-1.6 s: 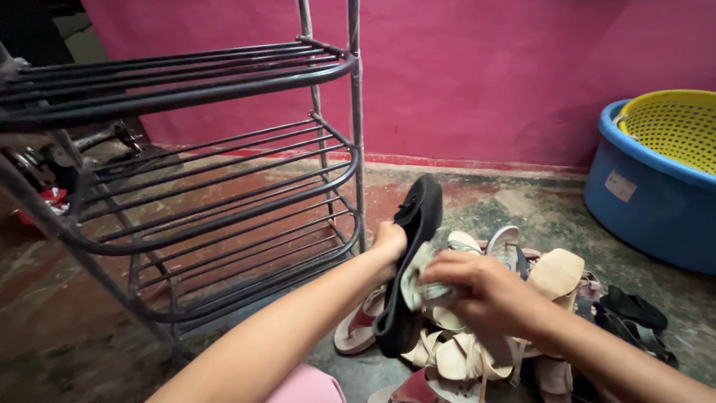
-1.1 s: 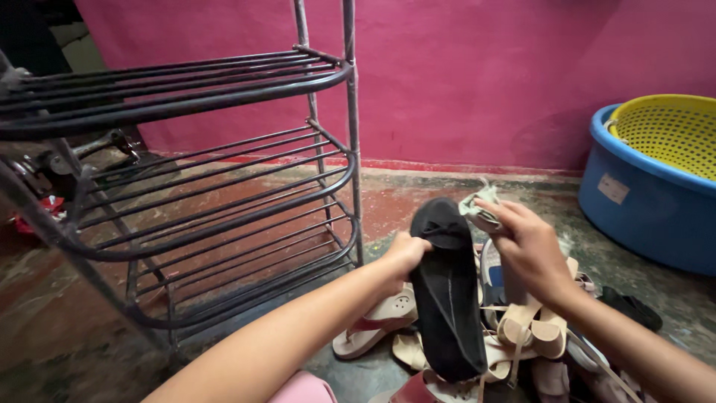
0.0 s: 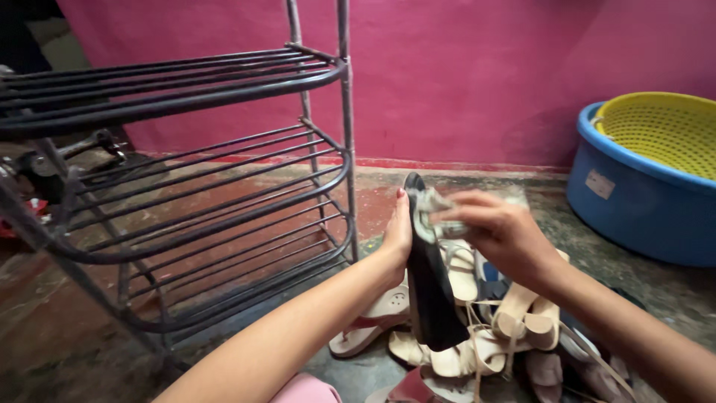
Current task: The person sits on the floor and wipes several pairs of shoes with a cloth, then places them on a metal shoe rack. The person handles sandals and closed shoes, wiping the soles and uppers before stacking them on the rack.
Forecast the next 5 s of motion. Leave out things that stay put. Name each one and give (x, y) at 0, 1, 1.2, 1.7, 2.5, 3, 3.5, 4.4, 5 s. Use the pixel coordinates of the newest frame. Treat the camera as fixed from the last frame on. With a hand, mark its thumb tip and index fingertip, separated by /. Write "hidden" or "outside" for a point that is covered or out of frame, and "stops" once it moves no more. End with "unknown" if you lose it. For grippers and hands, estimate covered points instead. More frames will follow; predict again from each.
black flat shoe: (430, 269) (446, 235) (439, 233) (453, 244) (382, 241) (388, 233) (395, 210) (293, 184) outside
pale green cloth: (439, 216) (472, 306) (476, 304) (467, 249) (425, 209) (415, 216) (427, 203) (374, 143) outside
left hand: (398, 198)/(428, 212) (408, 190)/(439, 203) (399, 183)/(429, 202) (447, 215)/(469, 246) (369, 242)/(392, 245) (389, 234)/(400, 242) (379, 224)/(390, 239) (271, 178)/(277, 189) outside
right hand: (458, 233)/(432, 220) (501, 326)/(472, 310) (505, 330)/(480, 309) (459, 280)/(454, 249) (432, 232)/(425, 207) (438, 227)/(412, 196) (440, 228)/(424, 198) (384, 143)/(368, 124) outside

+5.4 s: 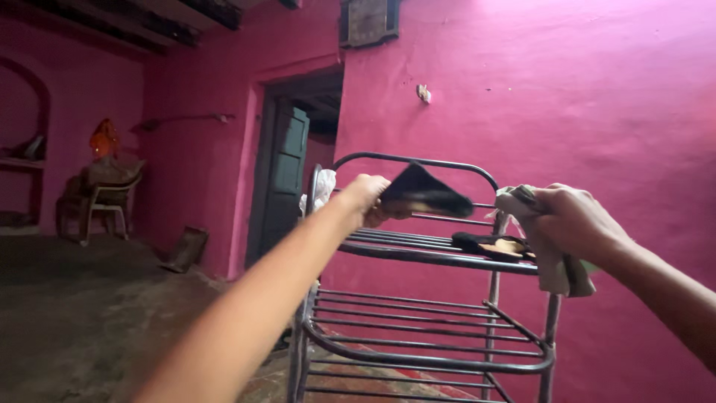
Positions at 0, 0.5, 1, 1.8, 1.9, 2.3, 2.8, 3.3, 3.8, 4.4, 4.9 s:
black flat shoe: (422, 195) (419, 225) (438, 234) hidden hidden hidden hidden hidden hidden hidden hidden
pale green cloth: (535, 229) (514, 244) (547, 283) outside outside outside outside outside outside outside outside
left hand: (400, 189)/(404, 206) (401, 216)/(397, 215) (469, 250)/(461, 240) outside outside outside outside outside outside outside outside
right hand: (540, 217)/(527, 201) (519, 235)/(501, 217) (557, 277)/(541, 263) outside outside outside outside outside outside outside outside

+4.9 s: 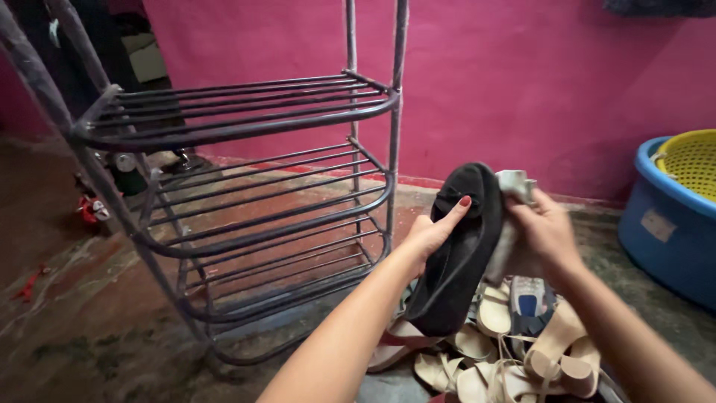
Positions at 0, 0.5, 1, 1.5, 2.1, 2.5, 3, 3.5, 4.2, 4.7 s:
black flat shoe: (459, 249) (484, 269) (454, 248) (445, 249) (441, 264) (452, 267) (455, 258) (442, 253) (429, 253) (439, 243)
pale green cloth: (510, 213) (522, 203) (442, 226) (453, 212) (467, 219) (479, 207) (492, 200) (476, 221) (423, 274) (441, 267)
left hand: (464, 203)/(459, 225) (515, 233)/(493, 251) (445, 192)/(475, 218) (449, 208)/(463, 220) (449, 219)/(457, 231) (460, 218)/(469, 232) (444, 210)/(461, 224) (425, 211)/(440, 220) (414, 217)/(418, 225) (430, 213)/(432, 225)
right hand: (511, 203)/(503, 192) (522, 210)/(524, 194) (474, 243)/(446, 222) (485, 227)/(454, 211) (495, 231)/(463, 212) (504, 228)/(478, 202) (507, 221)/(493, 195) (495, 240)/(472, 218) (463, 286)/(429, 273) (452, 292)/(426, 285)

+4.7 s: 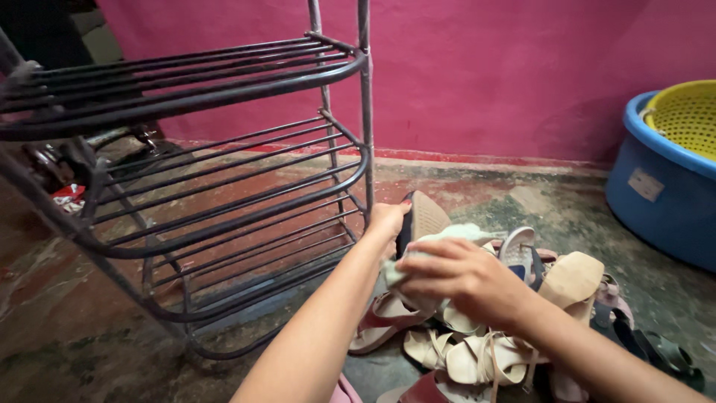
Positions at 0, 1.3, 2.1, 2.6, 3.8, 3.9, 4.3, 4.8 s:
black flat shoe: (422, 233) (427, 245) (423, 243) (452, 234) (436, 237) (441, 243) (423, 237) (413, 253)
pale green cloth: (423, 263) (451, 223) (462, 208) (502, 224) (481, 207) (501, 203) (469, 217) (480, 224)
left hand: (411, 201)/(413, 213) (434, 208)/(430, 225) (428, 195)/(430, 223) (468, 213)/(447, 235) (432, 210)/(439, 215) (436, 216)/(442, 221) (414, 189)/(446, 205) (418, 211)/(416, 229)
right hand: (436, 289)/(408, 284) (459, 252)/(430, 240) (493, 215)/(471, 201) (502, 200)/(500, 204) (483, 250)/(465, 258) (497, 225)/(482, 231) (466, 237)/(448, 233) (521, 230)/(482, 217)

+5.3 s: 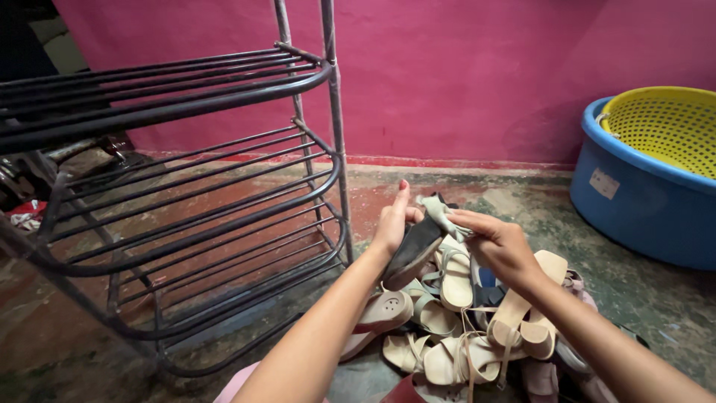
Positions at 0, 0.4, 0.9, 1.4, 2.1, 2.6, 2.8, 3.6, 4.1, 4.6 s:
black flat shoe: (415, 246) (424, 248) (432, 257) (431, 267) (428, 274) (429, 268) (426, 268) (418, 285) (415, 260) (426, 245)
pale green cloth: (443, 218) (448, 207) (492, 225) (481, 204) (467, 218) (488, 213) (489, 233) (453, 227) (480, 229) (445, 230)
left hand: (401, 186)/(420, 228) (424, 197)/(443, 215) (445, 236)/(455, 241) (450, 230)/(457, 236) (430, 208)/(434, 238) (451, 234)/(447, 242) (445, 236)/(444, 244) (436, 203)/(444, 226) (426, 209)/(418, 235) (421, 189)/(427, 211)
right hand: (471, 240)/(445, 214) (475, 234)/(455, 205) (488, 233)/(484, 202) (486, 221)/(475, 195) (481, 230)/(458, 215) (500, 225)/(484, 206) (487, 236)/(478, 222) (472, 240)/(448, 232) (485, 222)/(476, 202) (472, 250)/(447, 237)

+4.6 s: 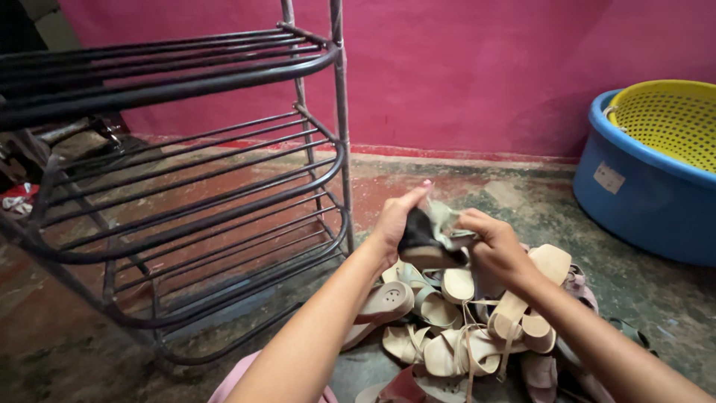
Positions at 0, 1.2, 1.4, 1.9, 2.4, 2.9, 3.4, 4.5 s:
black flat shoe: (428, 241) (447, 273) (440, 269) (434, 252) (436, 252) (440, 249) (418, 276) (427, 223)
pale green cloth: (447, 225) (477, 244) (472, 213) (497, 237) (487, 238) (471, 241) (456, 244) (439, 240)
left hand: (425, 184)/(430, 206) (446, 231)/(430, 249) (437, 226)/(423, 244) (423, 207)/(409, 238) (436, 212)/(410, 240) (450, 231)/(429, 250) (431, 239)/(434, 243) (420, 201)/(422, 216)
right hand: (475, 245)/(450, 232) (470, 245)/(464, 232) (482, 232)/(473, 211) (509, 261)/(492, 245) (497, 262)/(482, 242) (473, 255)/(474, 243) (464, 265)/(453, 240) (456, 263)/(437, 244)

